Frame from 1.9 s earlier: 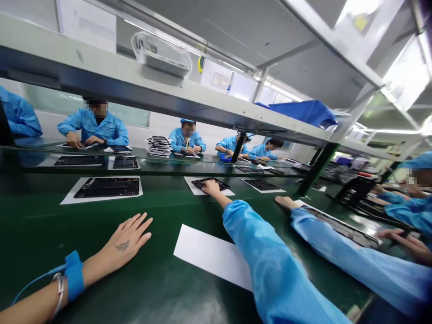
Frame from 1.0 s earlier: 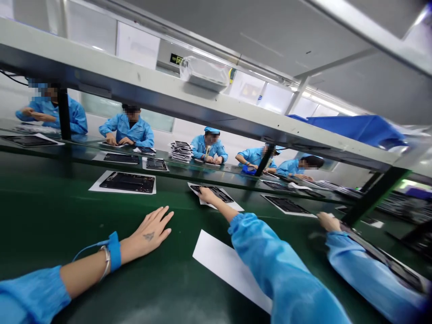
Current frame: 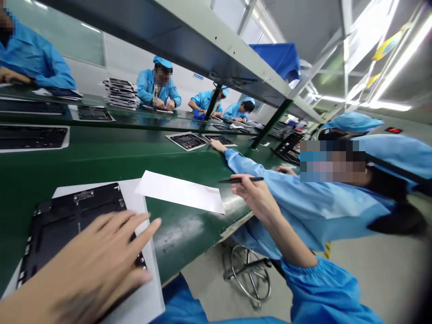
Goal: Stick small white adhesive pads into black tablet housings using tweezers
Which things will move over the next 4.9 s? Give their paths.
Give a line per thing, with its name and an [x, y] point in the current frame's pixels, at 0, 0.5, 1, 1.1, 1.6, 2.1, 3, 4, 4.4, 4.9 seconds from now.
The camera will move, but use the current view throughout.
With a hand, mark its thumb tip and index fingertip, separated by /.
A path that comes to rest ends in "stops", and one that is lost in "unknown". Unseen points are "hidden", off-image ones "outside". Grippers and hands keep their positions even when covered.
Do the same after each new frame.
black tablet housing: [84, 238] [108, 224] [108, 224] [108, 224] [108, 224] [99, 266] [115, 268] stops
white liner sheet: [138, 229] [155, 223] [155, 223] [155, 223] [155, 223] outside [154, 232] stops
black tweezers: [241, 180] [232, 188] [227, 189] [225, 188] [228, 188] [228, 171] [123, 177] [120, 178] [121, 177] [124, 178]
nearly empty white backing sheet: [181, 192] [174, 201] [175, 201] [176, 201] [176, 201] [188, 196] stops
small white adhesive pad: hidden hidden hidden hidden [212, 201] [208, 176] [120, 202] stops
left hand: [159, 255]/[169, 220] [199, 217]/[200, 214] [203, 212]/[212, 210] [203, 212]/[212, 209] [201, 212]/[212, 209] [144, 175]/[144, 177] [90, 212]/[104, 207] [91, 211]/[103, 208] [90, 211]/[104, 207] [88, 214]/[109, 207]
right hand: [241, 175]/[231, 178] [228, 184]/[221, 190] [221, 183]/[217, 193] [219, 183]/[217, 193] [226, 183]/[221, 192] [225, 166]/[221, 171] [111, 173]/[123, 185] stops

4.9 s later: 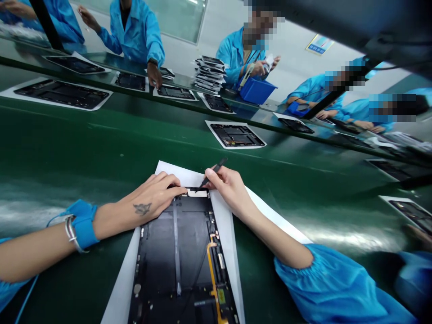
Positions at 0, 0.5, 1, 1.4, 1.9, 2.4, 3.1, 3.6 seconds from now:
black tweezers: [213, 174] [208, 183] [207, 186] [227, 181] [228, 181] [235, 173] [189, 192] [205, 207]
left hand: [171, 194]/[187, 194] [171, 195]/[185, 193] [172, 193]/[185, 193] [170, 195]/[190, 194] [169, 194]/[191, 195] [184, 192]/[205, 192] [172, 197]/[182, 199] [173, 197]/[183, 197]
right hand: [205, 167]/[209, 181] [199, 182]/[195, 189] [199, 185]/[196, 193] [226, 175]/[221, 183] [223, 175]/[221, 185] [225, 172]/[218, 179] [193, 193]/[191, 198] [204, 205]/[191, 203]

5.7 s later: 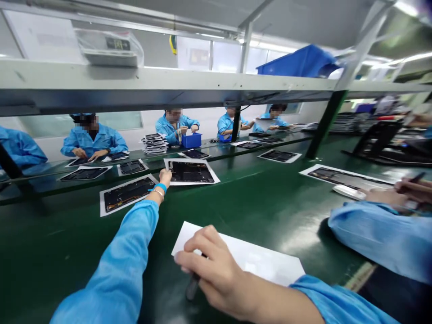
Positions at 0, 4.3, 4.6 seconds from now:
black tablet housing: [191, 172] [140, 202] [140, 202]
white liner sheet: [212, 175] [162, 205] [162, 205]
black tweezers: [194, 281] hidden [187, 269]
black tablet housing: [130, 193] [78, 203] [80, 216]
white liner sheet: [121, 207] [82, 214] [99, 214]
left hand: [177, 166]/[173, 164] outside [84, 205]/[88, 208]

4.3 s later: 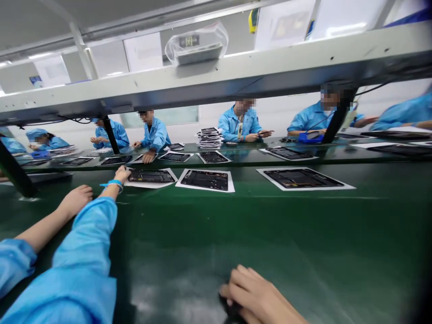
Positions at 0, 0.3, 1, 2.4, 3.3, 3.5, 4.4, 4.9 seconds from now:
black tweezers: hidden [239, 268] [277, 243] [273, 240] [296, 234] [273, 202] [253, 243] [252, 242]
black tablet housing: [150, 176] [155, 182] hidden [163, 276] stops
white liner sheet: [150, 185] [164, 187] hidden [134, 307] stops
sheet of white adhesive pads: hidden hidden hidden outside [292, 255] [281, 253] [276, 254] [276, 254]
left hand: [109, 185]/[109, 186] [156, 179]/[157, 182] unknown

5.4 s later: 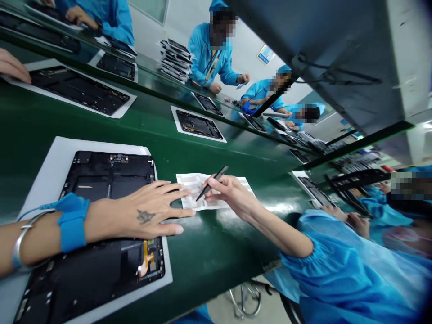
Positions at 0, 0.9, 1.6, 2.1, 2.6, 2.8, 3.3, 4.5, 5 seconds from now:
black tweezers: [212, 183] [226, 192] [168, 167] [166, 168] [166, 168] [167, 168] [166, 167] [167, 188] [188, 176]
black tablet housing: [97, 229] [123, 289] [139, 267] [139, 269] [138, 273] [135, 276] [138, 271] [141, 272] [141, 264]
sheet of white adhesive pads: [215, 191] [227, 192] stops
small white adhesive pad: [196, 200] [185, 197] [163, 192] [163, 193] [162, 192] [162, 192] [162, 192] [157, 194] [162, 194]
left hand: [179, 229]/[192, 215] [134, 184]/[128, 192] [128, 196]/[141, 201] [130, 198]/[142, 202] [120, 196]/[135, 205] [116, 198]/[133, 209] [127, 195]/[145, 202] [121, 196]/[143, 200] [124, 200]/[147, 199]
right hand: [205, 179]/[204, 189] [224, 190]/[206, 191] [156, 164]/[169, 179] [153, 166]/[168, 179] [153, 166]/[169, 178] [153, 165]/[167, 178] [152, 165]/[165, 177] [154, 189]/[152, 196] [180, 172]/[179, 181]

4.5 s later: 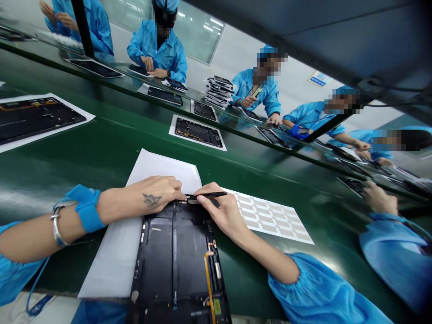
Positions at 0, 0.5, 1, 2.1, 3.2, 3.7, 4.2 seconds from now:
black tweezers: [208, 195] [227, 190] [228, 191] [241, 187] [209, 201] [216, 209] [201, 202]
right hand: [198, 193]/[194, 200] [220, 184]/[216, 193] [221, 186]/[216, 193] [231, 183]/[223, 188] [208, 200]/[204, 206] [213, 208]/[201, 209] [194, 203]/[186, 206]

